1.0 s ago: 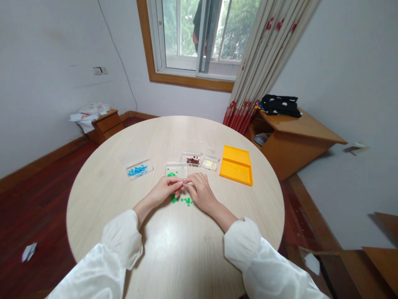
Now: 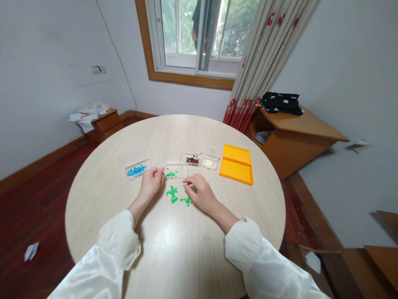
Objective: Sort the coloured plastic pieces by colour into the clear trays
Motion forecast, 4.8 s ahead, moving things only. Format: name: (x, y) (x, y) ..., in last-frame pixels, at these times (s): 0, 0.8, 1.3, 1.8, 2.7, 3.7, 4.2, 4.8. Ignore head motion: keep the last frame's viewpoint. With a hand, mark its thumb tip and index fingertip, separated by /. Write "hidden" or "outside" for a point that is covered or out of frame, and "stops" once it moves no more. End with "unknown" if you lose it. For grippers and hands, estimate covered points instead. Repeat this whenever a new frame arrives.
small green plastic piece: hidden hidden (183, 189) (185, 182) (180, 182) (165, 173) hidden hidden
left hand: (163, 167)/(162, 177) (164, 168)/(161, 180) (171, 171)/(164, 181) (177, 175)/(174, 183) (180, 180)/(179, 184) (164, 171)/(167, 171) (166, 170)/(161, 180) (176, 177)/(173, 185)
right hand: (185, 184)/(182, 185) (180, 193)/(175, 188) (184, 189)/(182, 191) (186, 184)/(183, 186) (184, 185)/(179, 179) (179, 196)/(172, 193) (182, 193)/(180, 194) (182, 187)/(180, 188)

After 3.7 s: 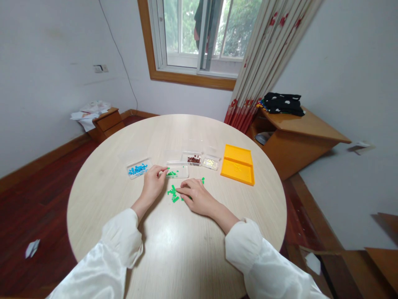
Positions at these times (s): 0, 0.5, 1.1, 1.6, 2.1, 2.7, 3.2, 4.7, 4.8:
small green plastic piece: hidden (183, 192) (183, 185) (185, 183) (177, 176) (168, 173) hidden hidden hidden
small green plastic piece: hidden hidden hidden hidden hidden hidden (179, 198) (186, 187) (186, 187)
left hand: (167, 170)/(169, 170) (168, 169)/(163, 180) (179, 177)/(175, 185) (188, 184)/(182, 193) (178, 175)/(176, 183) (169, 170)/(168, 177) (169, 172)/(169, 173) (186, 187)/(182, 195) (186, 187)/(181, 195)
right hand: (181, 195)/(174, 193) (184, 192)/(182, 193) (185, 187)/(182, 188) (184, 185)/(183, 186) (184, 186)/(179, 179) (183, 188)/(179, 183) (179, 203)/(177, 200) (185, 187)/(181, 174) (184, 187)/(181, 175)

